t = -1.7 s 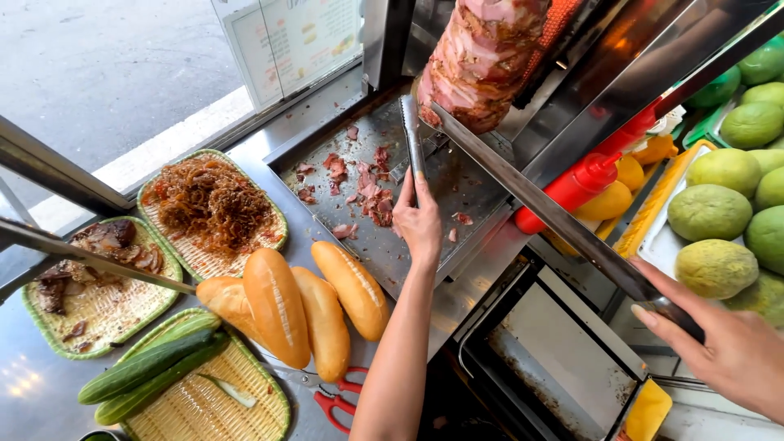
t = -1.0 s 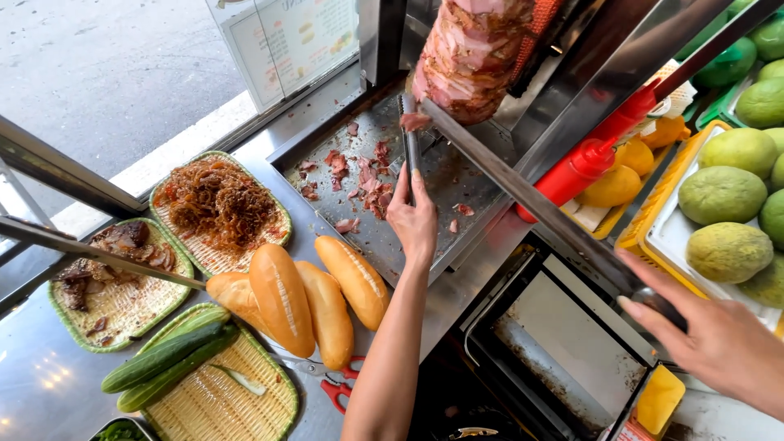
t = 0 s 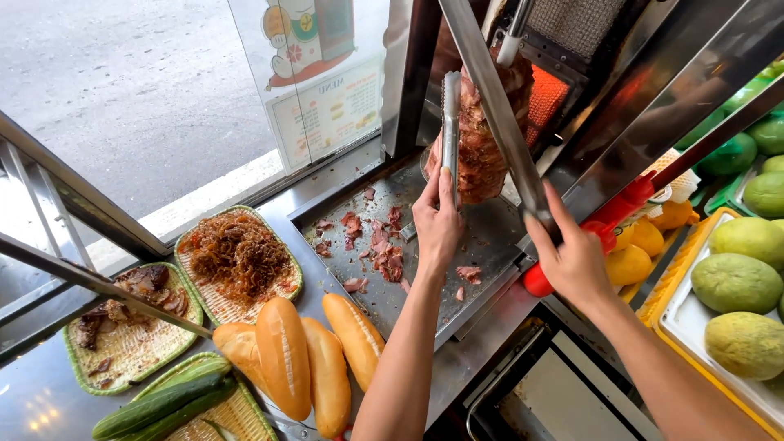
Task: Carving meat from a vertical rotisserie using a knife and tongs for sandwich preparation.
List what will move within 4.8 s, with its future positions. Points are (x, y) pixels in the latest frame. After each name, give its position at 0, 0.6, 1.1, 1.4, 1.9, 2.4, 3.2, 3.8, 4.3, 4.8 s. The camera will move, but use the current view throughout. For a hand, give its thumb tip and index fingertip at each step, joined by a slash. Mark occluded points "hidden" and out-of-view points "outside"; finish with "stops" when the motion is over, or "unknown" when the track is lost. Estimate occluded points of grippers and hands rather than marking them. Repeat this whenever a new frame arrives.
long carving knife: (500, 113) (473, 115) (490, 175) (465, 155) (476, 197) (458, 189) (511, 261) (523, 225) (551, 139) (520, 131)
metal tongs: (450, 132) (428, 149) (438, 165) (423, 179) (430, 184) (416, 199) (397, 229) (420, 267) (439, 188) (450, 115)
left hand: (445, 176)/(445, 160) (426, 188)/(427, 172) (438, 205)/(434, 191) (429, 217)/(424, 202) (432, 220)/(430, 205) (421, 235)/(414, 223) (406, 265)/(397, 249) (423, 298)/(418, 286) (438, 226)/(430, 209) (445, 159)/(443, 146)
right hand: (525, 223)/(538, 184) (508, 215)/(517, 171) (534, 297)/(543, 256) (497, 255)/(506, 215) (511, 307)/(520, 271) (499, 276)/(503, 235) (579, 375)/(578, 316) (591, 363)/(594, 308) (574, 267)/(591, 219) (561, 263)/(571, 226)

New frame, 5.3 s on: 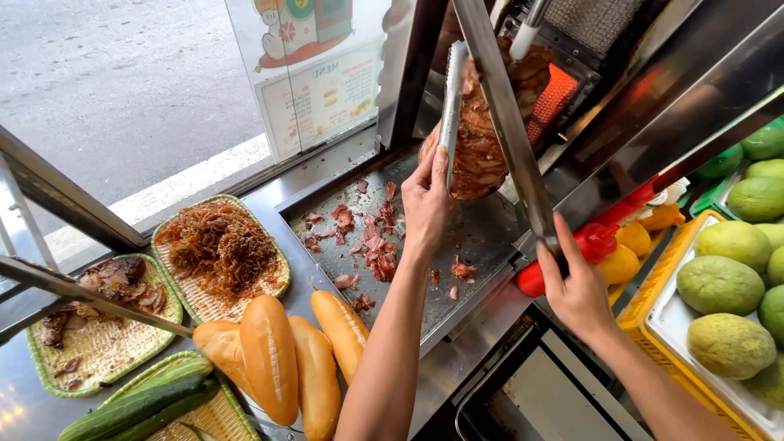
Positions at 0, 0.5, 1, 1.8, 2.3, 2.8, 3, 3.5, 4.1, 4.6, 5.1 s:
long carving knife: (511, 129) (481, 108) (465, 122) (448, 153) (493, 233) (460, 199) (488, 236) (508, 255) (555, 192) (534, 145) (509, 144)
metal tongs: (451, 110) (448, 139) (434, 167) (424, 199) (427, 198) (426, 220) (427, 223) (429, 220) (448, 216) (449, 143) (446, 144)
left hand: (442, 156)/(442, 142) (445, 181)/(446, 166) (437, 207)/(433, 192) (429, 237)/(424, 222) (431, 235)/(427, 221) (427, 258)/(426, 242) (428, 259)/(426, 244) (434, 258)/(428, 244) (452, 257)/(442, 239) (450, 190)/(439, 173) (447, 186)/(441, 170)
right hand: (538, 256)/(551, 217) (504, 196)/(513, 151) (492, 210)/(499, 167) (482, 244)/(485, 205) (545, 352)/(553, 310) (518, 306)/(521, 261) (551, 348)/(551, 298) (585, 373)/(581, 313) (595, 344)/(608, 294) (568, 294)/(583, 253) (539, 289)/(554, 251)

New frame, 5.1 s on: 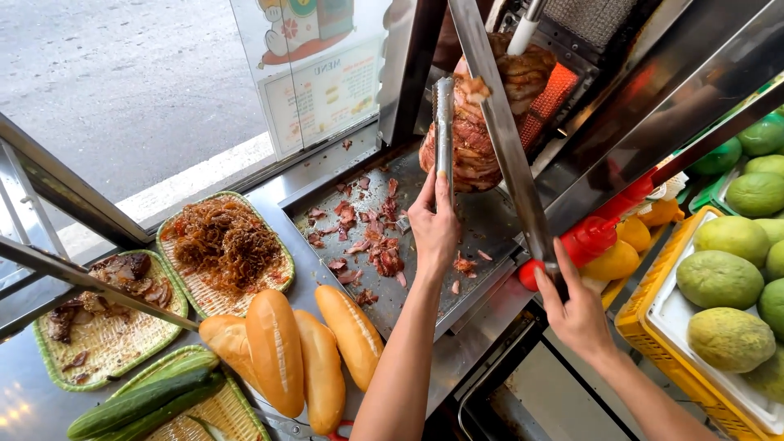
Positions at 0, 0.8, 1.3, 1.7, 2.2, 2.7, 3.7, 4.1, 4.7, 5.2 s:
long carving knife: (505, 137) (475, 159) (450, 120) (439, 130) (454, 172) (460, 197) (492, 235) (521, 287) (539, 161) (514, 131)
metal tongs: (443, 137) (439, 154) (436, 161) (427, 176) (420, 189) (411, 215) (421, 221) (420, 215) (442, 206) (447, 155)
left hand: (445, 179)/(439, 164) (440, 194)/(439, 180) (437, 201)/(436, 186) (432, 213)/(429, 200) (425, 225)/(421, 211) (416, 246)/(417, 236) (425, 259)/(421, 243) (426, 254)/(419, 243) (446, 241)/(438, 225) (451, 198)/(443, 181)
right hand: (536, 279)/(551, 241) (518, 276)/(526, 242) (476, 195)/(482, 155) (469, 203)/(472, 165) (490, 266)/(494, 227) (522, 295)/(522, 256) (566, 348)/(563, 293) (598, 388)/(588, 329) (591, 315)/(602, 268) (538, 248)/(552, 213)

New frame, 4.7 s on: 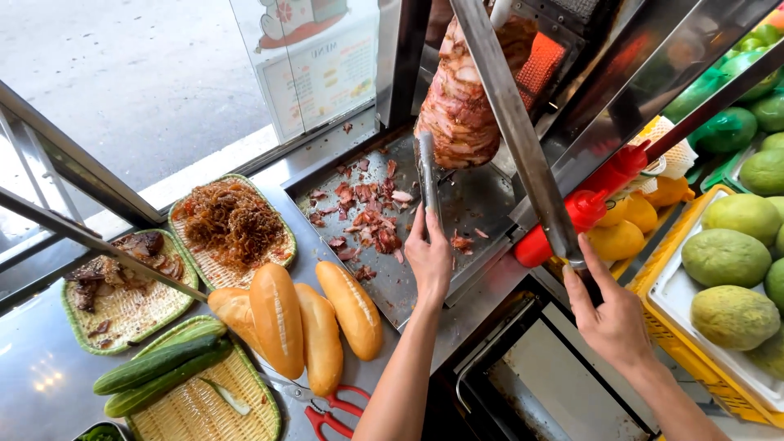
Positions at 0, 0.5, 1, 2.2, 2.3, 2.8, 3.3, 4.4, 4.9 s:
long carving knife: (519, 135) (492, 104) (456, 72) (422, 125) (440, 162) (466, 195) (543, 260) (489, 92) (493, 57)
metal tongs: (429, 181) (430, 131) (429, 133) (416, 174) (407, 183) (419, 189) (421, 195) (432, 122) (445, 93)
left hand: (431, 215)/(426, 200) (434, 171)/(428, 157) (432, 174)/(429, 161) (417, 205)/(416, 194) (408, 218)/(409, 206) (418, 226)/(424, 215) (420, 230)/(421, 219) (435, 163)/(430, 147) (441, 139)/(437, 123)
right hand: (568, 282)/(579, 237) (517, 218)/(528, 183) (479, 164)/(490, 123) (456, 204)/(458, 167) (487, 262)/(491, 227) (529, 295)/(528, 247) (628, 379)/(618, 322) (520, 208)/(534, 167) (508, 163)/(526, 121)

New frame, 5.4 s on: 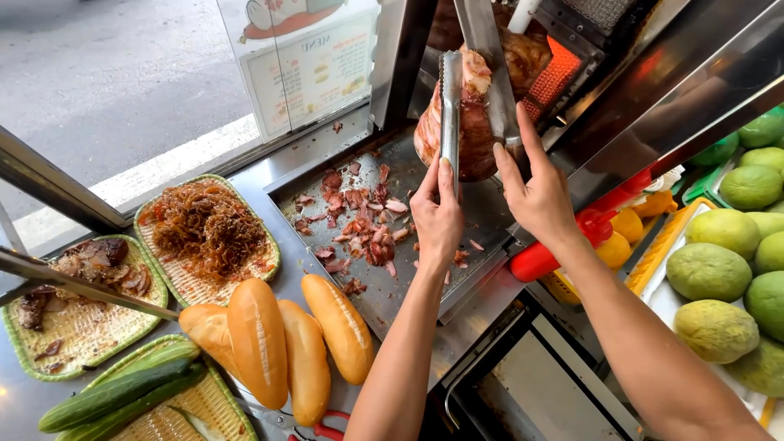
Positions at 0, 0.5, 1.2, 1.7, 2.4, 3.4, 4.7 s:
long carving knife: (490, 64) (477, 108) (439, 118) (437, 151) (460, 177) (540, 250) (525, 291)
metal tongs: (450, 118) (429, 138) (425, 166) (411, 187) (416, 188) (418, 208) (400, 232)
left hand: (448, 166)/(444, 148) (432, 182)/(427, 164) (429, 205)/(426, 190) (416, 225)/(416, 211) (420, 222)/(419, 211) (428, 244)/(424, 228) (406, 270)/(393, 257)
right hand: (500, 151)/(516, 106) (508, 223)/(519, 178) (464, 195)/(470, 154) (478, 240)/(481, 199) (534, 280)/(532, 234) (628, 361)/(617, 300) (614, 407)/(603, 341)

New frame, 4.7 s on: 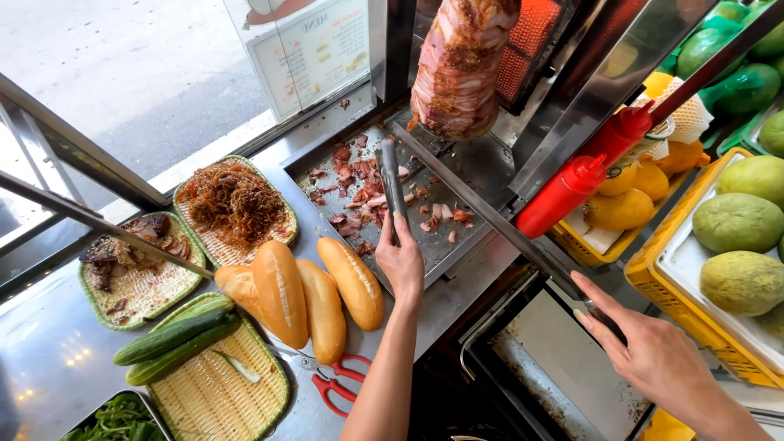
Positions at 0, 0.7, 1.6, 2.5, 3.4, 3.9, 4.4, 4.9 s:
long carving knife: (507, 230) (528, 222) (500, 78) (476, 68) (433, 61) (426, 71) (443, 120) (437, 116)
metal tongs: (393, 186) (405, 190) (429, 69) (416, 83) (416, 107) (411, 121) (408, 134) (411, 144)
left hand: (399, 219)/(390, 211) (403, 217)/(412, 214) (427, 112)/(435, 102) (414, 123)/(414, 109) (421, 146)/(421, 136) (415, 155)/(415, 145) (412, 168)/(413, 157) (414, 179)/(413, 168)
right hand: (589, 328)/(580, 270) (600, 320)/(591, 264) (543, 226)/(560, 182) (513, 184)/(523, 146) (462, 142)/(469, 101) (458, 149)/(460, 110) (486, 216)/(492, 180) (500, 193)/(495, 151)

